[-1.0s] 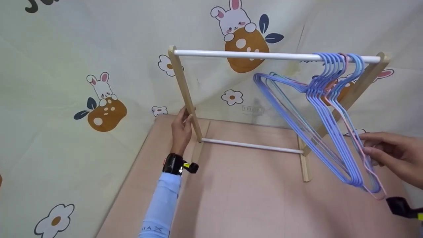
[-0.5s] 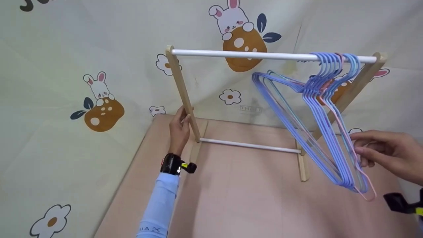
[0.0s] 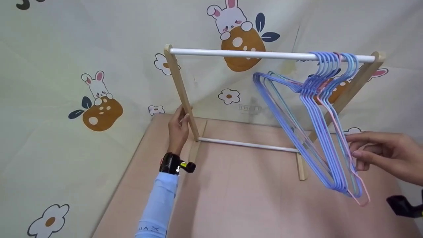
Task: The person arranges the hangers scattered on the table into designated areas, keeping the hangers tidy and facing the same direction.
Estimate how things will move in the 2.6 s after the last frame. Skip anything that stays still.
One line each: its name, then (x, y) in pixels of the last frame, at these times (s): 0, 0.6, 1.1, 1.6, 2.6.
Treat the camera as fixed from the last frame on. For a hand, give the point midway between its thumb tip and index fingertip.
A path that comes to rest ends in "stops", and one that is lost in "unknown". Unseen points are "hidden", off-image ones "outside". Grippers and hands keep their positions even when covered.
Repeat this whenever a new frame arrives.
bunch of blue and pink hangers: (316, 127) (307, 130) (294, 129) (284, 126) (293, 127)
right hand: (345, 148) (329, 146) (311, 145) (292, 141) (307, 142)

